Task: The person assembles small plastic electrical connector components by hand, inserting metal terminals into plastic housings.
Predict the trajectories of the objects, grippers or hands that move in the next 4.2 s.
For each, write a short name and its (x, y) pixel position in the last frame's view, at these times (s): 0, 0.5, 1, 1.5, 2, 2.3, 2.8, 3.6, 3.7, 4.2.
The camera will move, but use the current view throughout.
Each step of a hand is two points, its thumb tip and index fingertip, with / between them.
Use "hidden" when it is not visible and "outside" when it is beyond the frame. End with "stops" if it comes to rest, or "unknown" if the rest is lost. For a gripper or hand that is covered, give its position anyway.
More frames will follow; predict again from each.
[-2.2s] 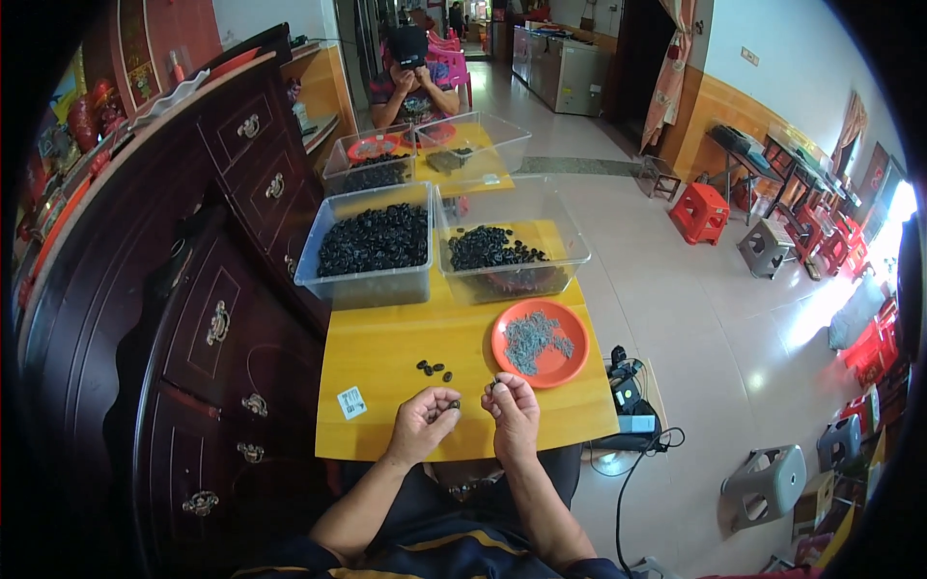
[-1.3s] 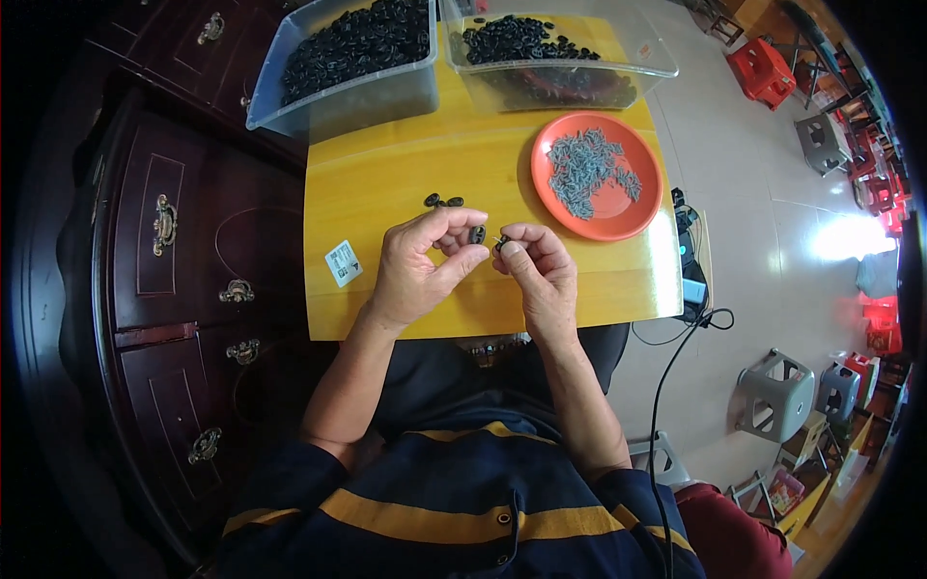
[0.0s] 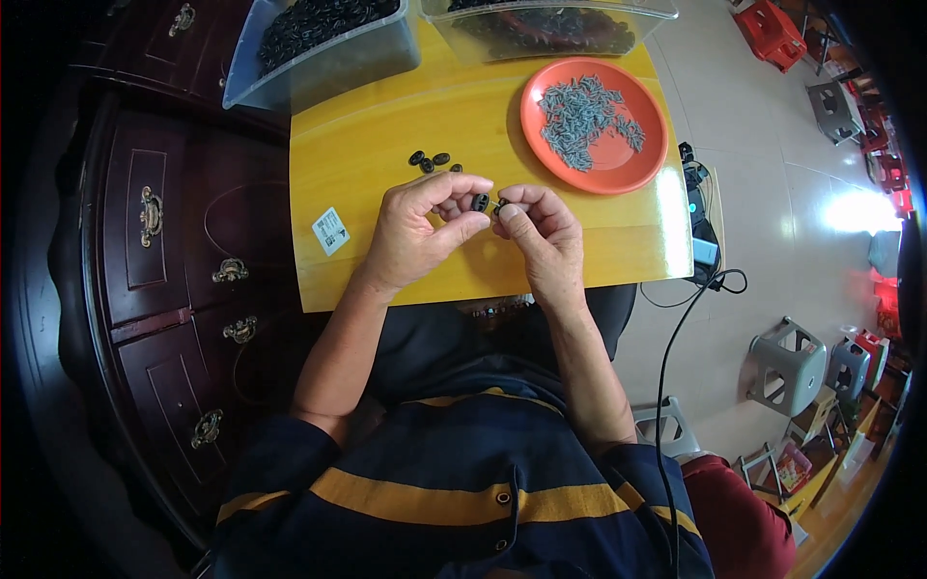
black oval plastic housing: (479, 203) (480, 217) (480, 236) (484, 239) (487, 243) (463, 211) (473, 220) (470, 222) (472, 221) (479, 226)
black housing with metal terminals: (501, 207) (502, 223) (515, 216) (512, 198) (524, 207) (501, 225) (490, 228) (485, 228) (482, 226) (480, 234)
left hand: (484, 219)/(489, 188) (479, 230)/(493, 205) (479, 240)/(486, 231) (513, 267)/(520, 254) (486, 247)/(488, 234) (455, 215)/(456, 201) (464, 226)/(470, 208) (461, 226)/(467, 210) (462, 226)/(467, 211) (470, 232)/(478, 215)
right hand: (506, 209)/(502, 195) (508, 224)/(505, 210) (525, 212)/(523, 199) (520, 197)/(520, 183) (529, 207)/(529, 194) (507, 224)/(506, 212) (495, 232)/(498, 219) (488, 233)/(491, 220) stops

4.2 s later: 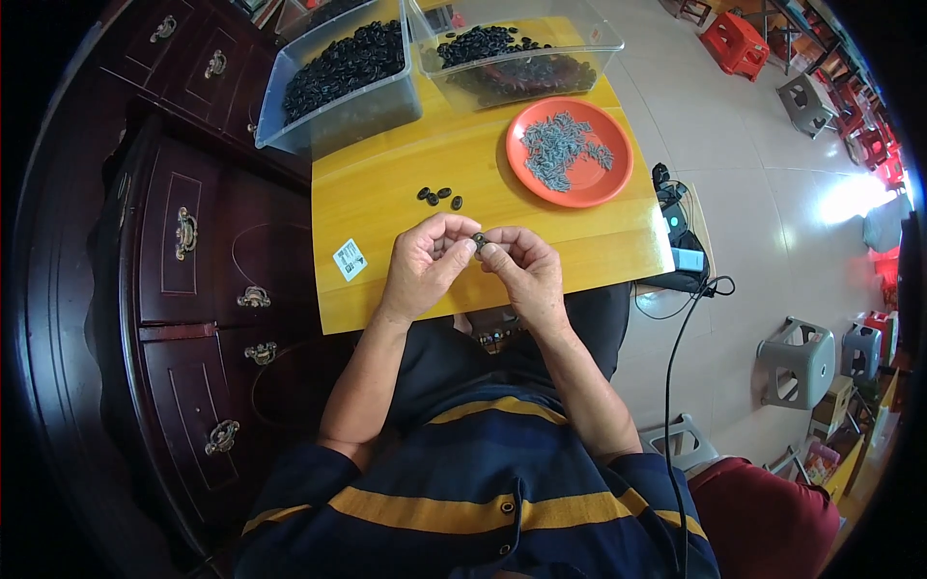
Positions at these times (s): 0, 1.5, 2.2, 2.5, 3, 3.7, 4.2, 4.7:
black oval plastic housing: (478, 240) (480, 244) (475, 231) (463, 225) hidden hidden hidden hidden
black housing with metal terminals: (479, 248) (481, 248) (477, 234) (465, 226) hidden hidden hidden hidden
left hand: (471, 244)/(476, 230) (484, 257)/(484, 228) (479, 237)/(475, 215) (464, 226)/(464, 207) (381, 90)/(375, 63) (509, 271)/(491, 214) (522, 358)/(533, 327) (484, 281)/(487, 265)
right hand: (486, 248)/(484, 240) (495, 236)/(486, 244) (487, 225)/(481, 232) (476, 219)/(469, 228) (483, 222)/(478, 232) (508, 292)/(475, 304) (507, 298)/(484, 303) (547, 152)/(548, 212)

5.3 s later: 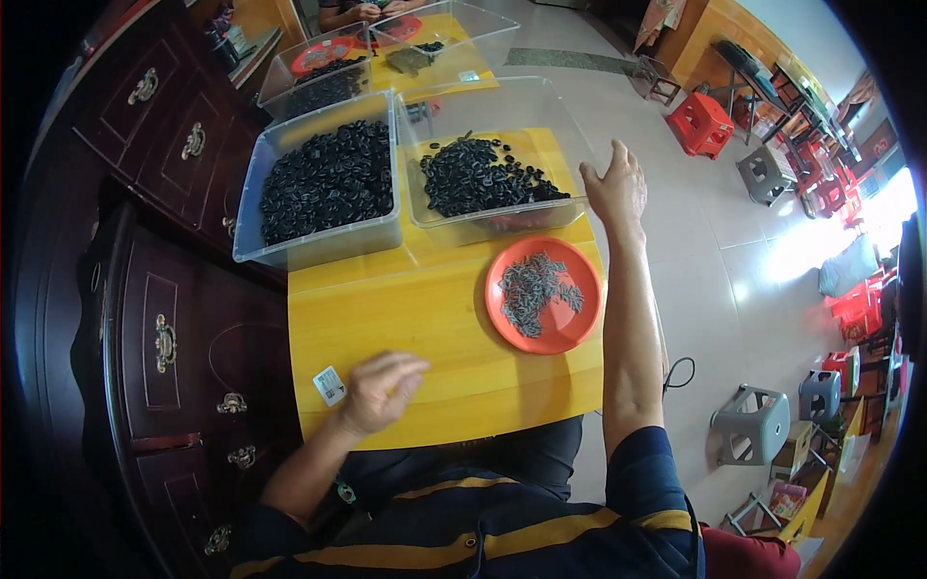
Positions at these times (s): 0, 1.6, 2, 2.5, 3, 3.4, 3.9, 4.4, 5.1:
handful of black plastic housings: hidden hidden hidden (509, 186) (486, 92) (413, 286) (425, 332) (426, 341) (431, 328)
left hand: (420, 377)/(425, 364) (517, 188)/(508, 137) (532, 196)/(540, 158) (529, 179)/(521, 172) (506, 93)/(495, 102) (432, 254)/(431, 262) (442, 327)/(435, 322) (432, 338)/(421, 310) (383, 311)/(390, 290)
right hand: (585, 163)/(613, 142) (594, 208)/(592, 202) (593, 210)/(591, 204) (594, 198)/(590, 199) (593, 197)/(590, 196) (595, 195)/(589, 193) (601, 197)/(593, 194) (598, 185)/(591, 182) (588, 169)/(586, 170)

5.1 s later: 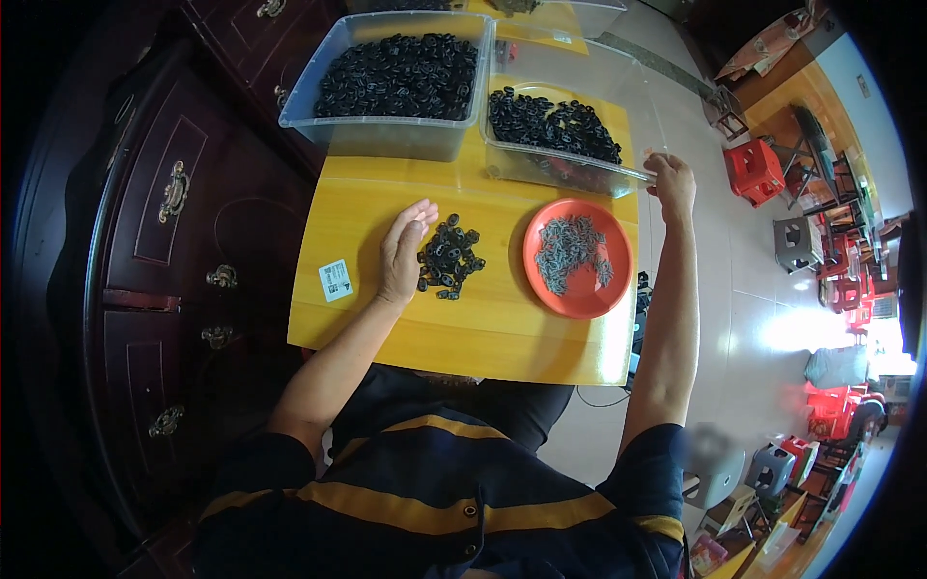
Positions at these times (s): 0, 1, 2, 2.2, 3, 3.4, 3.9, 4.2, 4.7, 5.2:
left hand: (419, 219)/(430, 202) (415, 273)/(427, 245) (558, 270)/(556, 266) (567, 265)/(566, 262) (571, 261)/(571, 262) (570, 260)/(571, 261) (578, 257)/(578, 257) (577, 259)/(575, 258) (580, 259)/(578, 257) (581, 278)/(587, 274)
right hand: (654, 158)/(650, 159) (472, 291)/(478, 282) (498, 341)/(503, 333) (494, 342)/(499, 332) stops

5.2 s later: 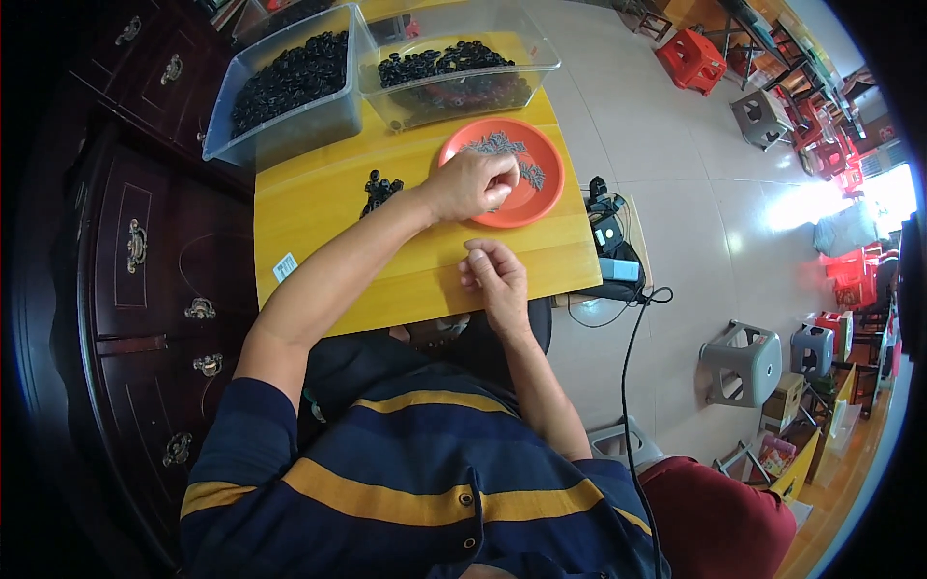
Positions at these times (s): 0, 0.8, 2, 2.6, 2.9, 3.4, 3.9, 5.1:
pinch of small metal terminals: hidden (441, 259) (419, 279) (415, 292) (416, 290) (413, 291) (412, 289) (406, 278)
left hand: (503, 187)/(506, 181) (439, 260)/(440, 244) (415, 281)/(415, 278) (411, 292)/(409, 289) (412, 291)/(410, 290) (410, 295)/(407, 293) (410, 292)/(412, 288) (403, 282)/(403, 281)
right hand: (474, 252)/(466, 248) (458, 259)/(450, 262) (426, 278)/(423, 283) (424, 285)/(420, 295) (425, 282)/(421, 291) (418, 285)/(421, 295) (418, 285)/(420, 297) (424, 274)/(419, 276)

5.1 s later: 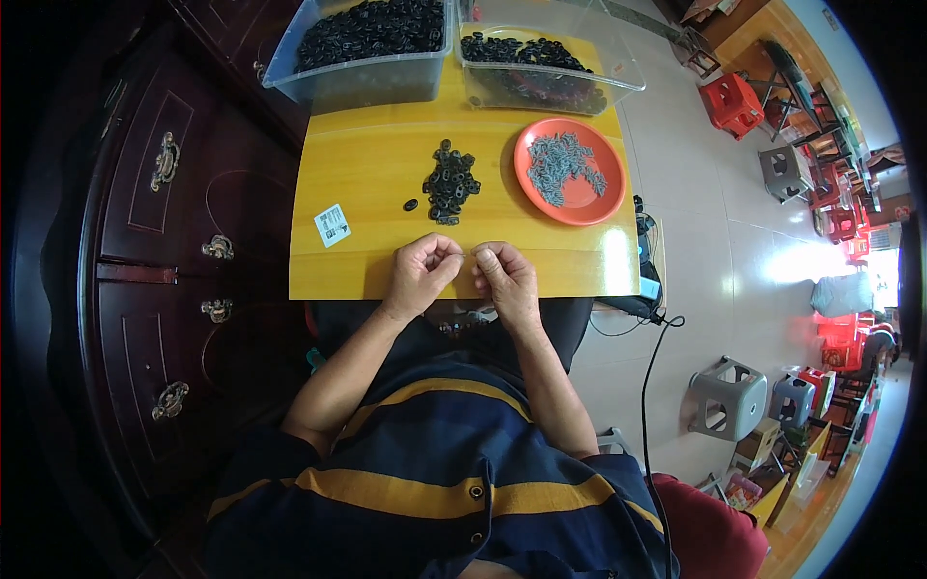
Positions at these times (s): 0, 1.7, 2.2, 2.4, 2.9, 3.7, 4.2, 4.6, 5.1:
black oval plastic cap: hidden hidden hidden hidden hidden hidden (436, 218) (452, 246) (464, 252)
left hand: (458, 257)/(458, 256) (455, 263)/(455, 262) (545, 189)/(547, 185) (568, 181)/(571, 179) (425, 211)/(427, 204) (430, 203)/(431, 195) (430, 213)/(435, 213) (450, 238)/(456, 235) (459, 244)/(464, 243)
right hand: (481, 252)/(474, 254) (466, 268)/(466, 264) (475, 255)/(473, 251) stops

